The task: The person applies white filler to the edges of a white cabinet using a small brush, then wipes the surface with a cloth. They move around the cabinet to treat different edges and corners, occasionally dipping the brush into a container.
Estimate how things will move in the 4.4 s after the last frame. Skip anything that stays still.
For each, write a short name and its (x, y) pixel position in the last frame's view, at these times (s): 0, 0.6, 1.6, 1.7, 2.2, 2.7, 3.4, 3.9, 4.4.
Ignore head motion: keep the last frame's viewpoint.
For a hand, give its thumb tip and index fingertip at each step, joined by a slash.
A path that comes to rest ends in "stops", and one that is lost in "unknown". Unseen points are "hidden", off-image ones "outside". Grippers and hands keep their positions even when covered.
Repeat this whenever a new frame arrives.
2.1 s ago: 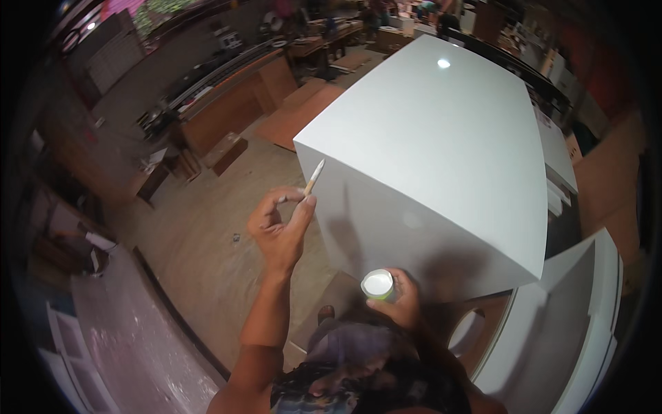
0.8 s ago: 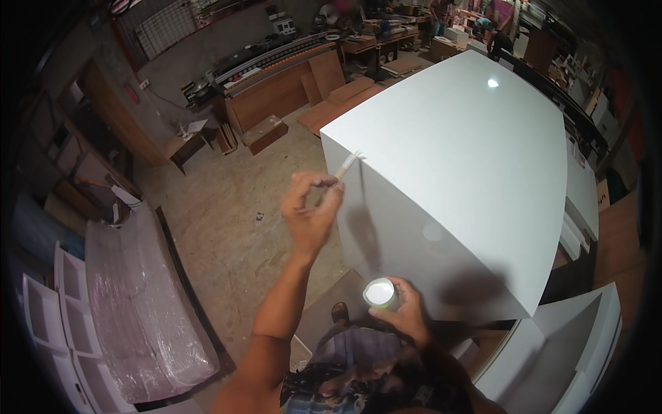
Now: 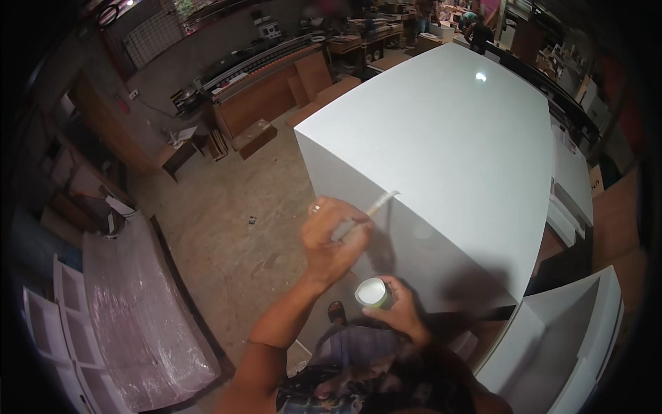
small paintbrush: (369, 212) (418, 253) (471, 301) (467, 296) (488, 307) (380, 226) (400, 231) (352, 196) (328, 175)
green cup of white filler: (373, 295) (389, 305) hidden hidden (380, 307) (386, 303) (375, 292) (360, 279) (352, 270)
left hand: (357, 214)/(352, 210) (409, 259)/(408, 256) (470, 311)/(468, 309) (468, 307)/(466, 304) (477, 312)/(483, 310) (380, 245)/(380, 242) (383, 234)/(384, 232) (341, 198)/(340, 196) (318, 178)/(316, 174)
right hand: (365, 311)/(374, 281) (377, 321)/(385, 288) (382, 321)/(393, 292) (383, 321)/(393, 293) (382, 321)/(392, 294) (378, 318)/(387, 289) (364, 305)/(373, 277) (351, 293)/(361, 267) unknown

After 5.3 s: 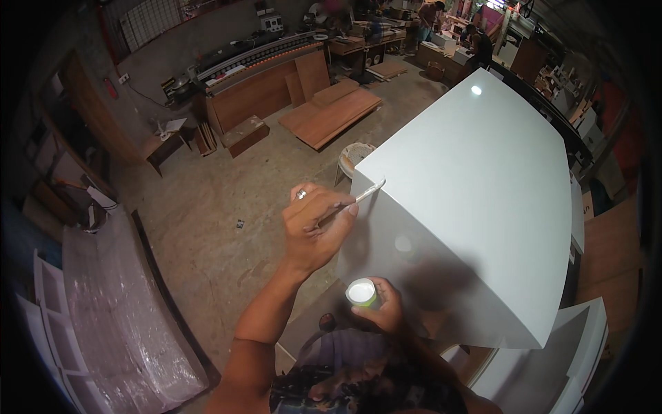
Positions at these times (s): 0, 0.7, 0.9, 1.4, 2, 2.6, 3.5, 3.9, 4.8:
small paintbrush: (355, 200) (380, 323) (406, 347) (432, 366) (418, 372) (417, 371) (503, 329) (507, 337) (516, 350)
green cup of white filler: (362, 294) (391, 325) (409, 349) (426, 366) (435, 360) (457, 358) (462, 362) (462, 363) (458, 366)
left hand: (343, 203)/(341, 199) (376, 325)/(374, 319) (407, 351)/(401, 345) (430, 369)/(431, 366) (411, 375)/(410, 373) (414, 372)/(410, 370) (493, 340)/(491, 338) (501, 347)/(499, 347) (506, 354)/(507, 355)
right hand: (354, 308)/(363, 283) (381, 342)/(394, 311) (397, 363)/(411, 333) (415, 380)/(430, 352) (423, 374)/(439, 348) (446, 371)/(462, 344) (449, 373)/(466, 352) (449, 374)/(466, 353) (446, 375)/(461, 354)

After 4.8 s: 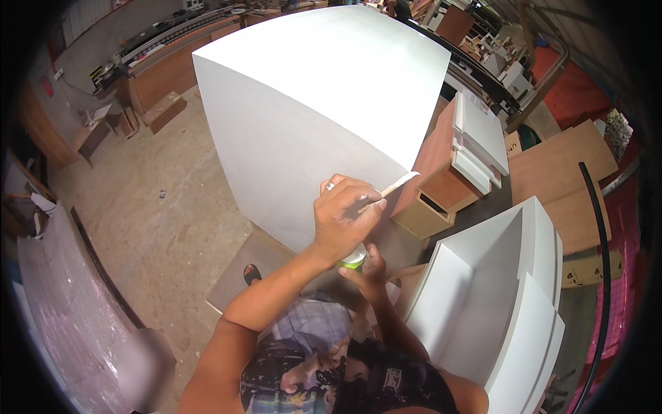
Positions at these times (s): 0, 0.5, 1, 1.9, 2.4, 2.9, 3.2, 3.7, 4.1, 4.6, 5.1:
small paintbrush: (387, 191) (363, 169) (369, 174) (327, 219) (291, 221) (310, 228) (293, 227) (232, 183) (234, 179) (219, 195) (307, 221)
green cup of white filler: (353, 258) (350, 256) (345, 255) (338, 258) (287, 258) (275, 252) (255, 256) (250, 213) (269, 228) (219, 230) (287, 247)
left hand: (375, 199)/(372, 195) (354, 180)/(348, 177) (363, 186)/(359, 182) (329, 230)/(331, 221) (290, 227)/(295, 221) (280, 204)/(290, 206) (281, 226)/(292, 237) (218, 201)/(249, 198) (224, 181)/(240, 191) (213, 200)/(229, 197) (247, 162)/(249, 163)
right hand: (340, 268)/(353, 243) (338, 269)/(352, 243) (333, 269)/(346, 242) (327, 276)/(338, 240) (274, 280)/(288, 238) (249, 262)/(283, 234) (231, 268)/(270, 239) (223, 225)/(267, 202) (243, 239)/(274, 209) (210, 251)/(218, 216) (263, 256)/(301, 239)

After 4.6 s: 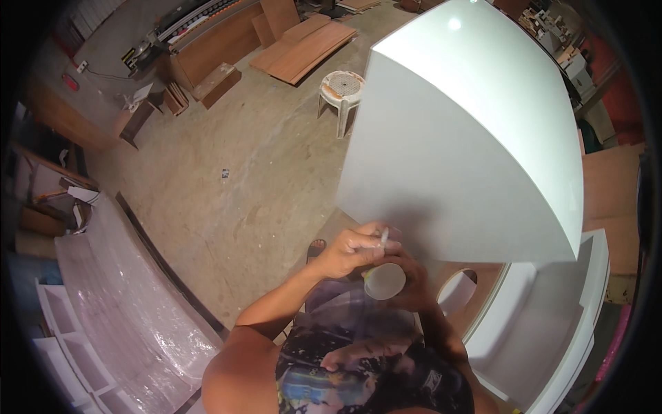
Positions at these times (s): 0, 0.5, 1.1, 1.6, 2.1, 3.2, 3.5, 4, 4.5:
small paintbrush: (383, 242) (474, 271) (521, 304) (541, 316) (525, 294) (529, 275) (529, 274) (539, 266) (537, 263)
green cup of white filler: (384, 282) (458, 299) (501, 318) (525, 328) (514, 311) (524, 296) (525, 292) (535, 283) (534, 282)
white cloth: hidden hidden hidden (301, 101) (384, 232) (506, 236) (511, 248) (523, 258) (531, 263)
left hand: (383, 254)/(397, 246) (345, 154)/(346, 154) (397, 156)/(394, 154) (295, 90)/(301, 83) (366, 204)/(363, 196) (515, 220)/(499, 198) (520, 220)/(513, 210) (534, 220)/(526, 217) (543, 222)/(536, 226)
right hand: (375, 306)/(379, 264) (443, 313)/(462, 284) (491, 332)/(507, 322) (517, 340)/(524, 321) (518, 308)/(515, 297) (524, 308)/(518, 280) (525, 304)/(520, 278) (536, 293)/(531, 269) (537, 294)/(529, 266)

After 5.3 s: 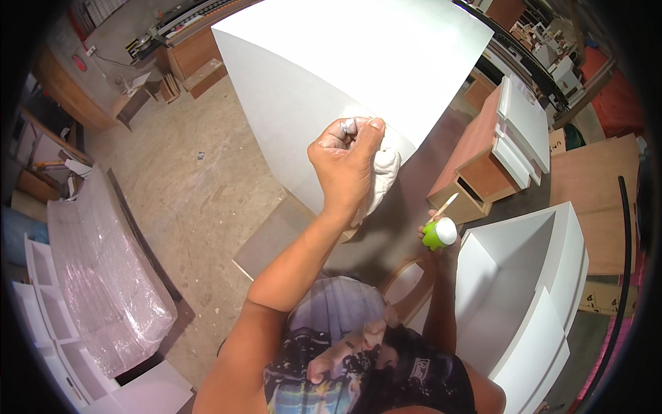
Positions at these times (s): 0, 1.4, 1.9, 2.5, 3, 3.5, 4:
small paintbrush: (442, 209) (434, 234) (340, 230) (230, 220) (189, 195) (169, 185) (205, 173)
green cup of white filler: (440, 233) (431, 259) (309, 275) (243, 243) (200, 213) (218, 192) (230, 191)
white cloth: (381, 171) (257, 207) (276, 243) (235, 205) (197, 180) (218, 164) (235, 162)
left hand: (378, 122)/(375, 125) (225, 194)/(238, 186) (246, 213)/(256, 219) (237, 210)/(233, 209) (189, 201)/(194, 193) (164, 191)/(165, 184) (211, 177)/(205, 177)
right hand: (429, 238)/(434, 217) (425, 261)/(424, 242) (310, 298)/(297, 263) (243, 267)/(235, 231) (201, 236)/(193, 203) (216, 215)/(213, 181) (225, 212)/(227, 177)

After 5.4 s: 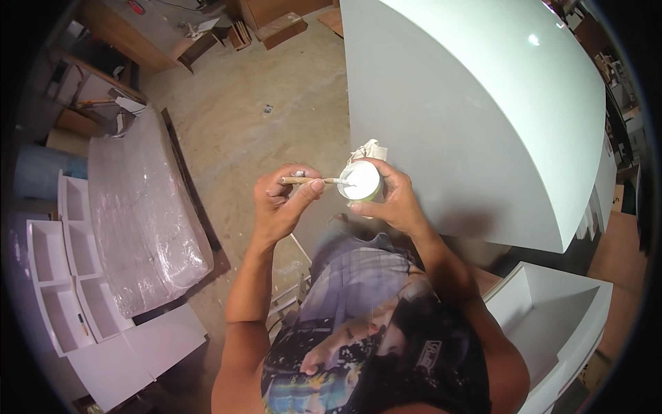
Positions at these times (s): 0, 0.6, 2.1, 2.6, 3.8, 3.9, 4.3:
small paintbrush: (319, 180) (285, 107) (341, 26) (341, 25) (348, 29) (349, 30) (352, 32)
green cup of white filler: (360, 181) (335, 125) (340, 142) stops
white cloth: (368, 152) (342, 98) (346, 123) stops
left hand: (319, 184)/(317, 180) (291, 96)/(282, 106) (351, 16)/(342, 16) (351, 16)/(343, 15) (359, 21)/(350, 18) (360, 21)/(351, 18) (365, 24)/(355, 20)
right hand: (352, 208)/(356, 164) (326, 146)/(330, 111) (341, 155)/(342, 135) (342, 154)/(341, 135) stops

